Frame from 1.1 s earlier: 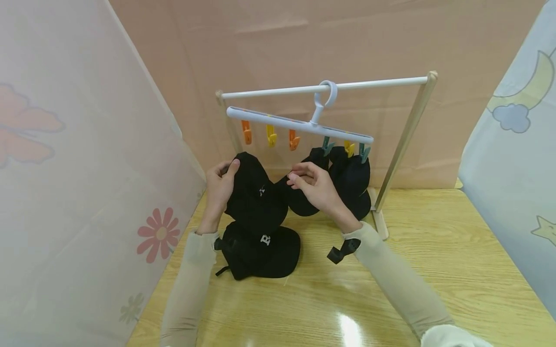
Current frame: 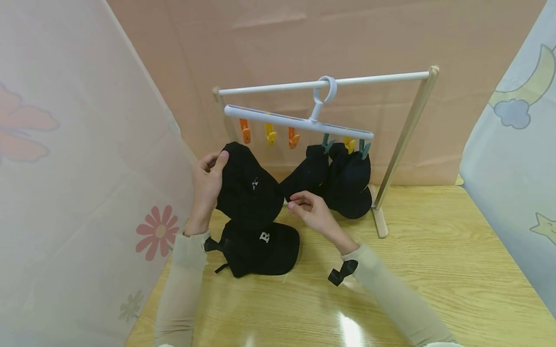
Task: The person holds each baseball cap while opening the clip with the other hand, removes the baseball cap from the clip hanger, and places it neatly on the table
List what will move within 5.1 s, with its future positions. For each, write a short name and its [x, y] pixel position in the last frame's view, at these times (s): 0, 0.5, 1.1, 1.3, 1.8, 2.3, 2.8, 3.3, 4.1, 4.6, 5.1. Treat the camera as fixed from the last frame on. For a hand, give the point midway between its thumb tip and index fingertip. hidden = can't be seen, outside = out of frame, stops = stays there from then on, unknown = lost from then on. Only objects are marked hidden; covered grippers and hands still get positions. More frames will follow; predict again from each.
black baseball cap with X logo: [248, 187] [246, 186] [244, 191] [244, 194] [245, 198] [246, 201] [252, 207] [254, 208] [258, 213] [259, 216] [263, 220]
left hand: [229, 154] [228, 155] [225, 160] [225, 165] [225, 168] [223, 171] [227, 177] [228, 179] [229, 188] [231, 192] [234, 197]
right hand: [294, 204] [283, 210] [277, 211] [277, 213] [279, 214] [282, 217] [288, 220] [293, 220] [297, 222] [299, 223] [302, 225]

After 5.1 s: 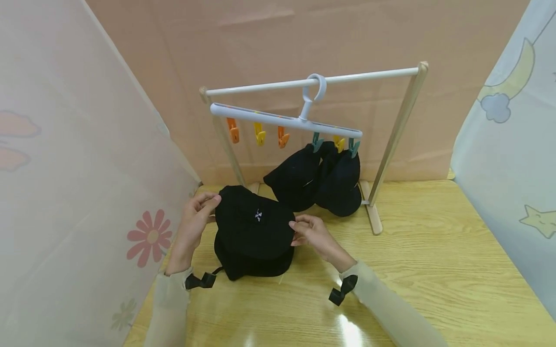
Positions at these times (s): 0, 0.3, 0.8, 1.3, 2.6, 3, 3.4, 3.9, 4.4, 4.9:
black baseball cap with X logo: [254, 222] [254, 224] [256, 228] [257, 231] [263, 239] [264, 239] [266, 243] [267, 245] stops
left hand: [223, 199] [224, 202] [225, 206] [227, 209] [234, 220] [236, 223] [238, 229] [241, 234] [243, 235] [245, 236]
right hand: [294, 226] [294, 227] [296, 230] [296, 232] [300, 239] [298, 240] [301, 241] [302, 245] [304, 245] [307, 246]

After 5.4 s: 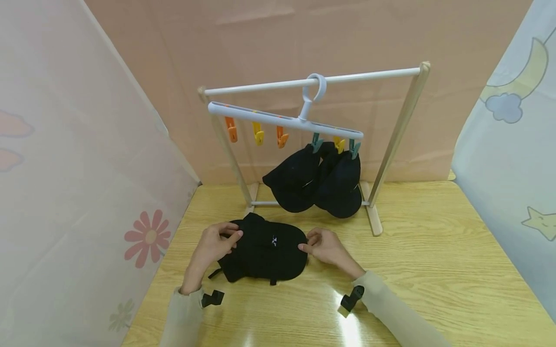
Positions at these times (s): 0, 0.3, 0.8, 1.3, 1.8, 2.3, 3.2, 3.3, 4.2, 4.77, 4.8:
left hand: [242, 233] [242, 228] [244, 219] [251, 204] [259, 193] [270, 177] [287, 163] [290, 163] [307, 153] stops
right hand: [308, 245] [311, 238] [320, 221] [326, 203] [332, 181] [333, 162] [324, 146] [323, 144] [317, 137] stops

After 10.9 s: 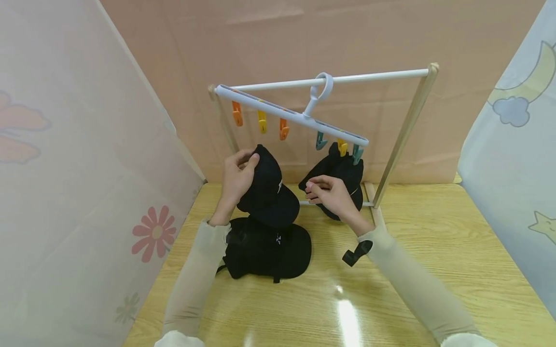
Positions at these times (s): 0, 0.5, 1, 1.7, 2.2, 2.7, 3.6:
dark baseball cap with white emblem: [268, 188] [269, 190] [269, 191] [273, 196] [273, 198] [276, 200] [283, 209]
left hand: [262, 153] [260, 155] [260, 156] [261, 162] [258, 163] [258, 166] [259, 179]
right hand: [312, 184] [310, 194] [309, 202] [303, 210] [304, 212] [308, 215] [319, 219]

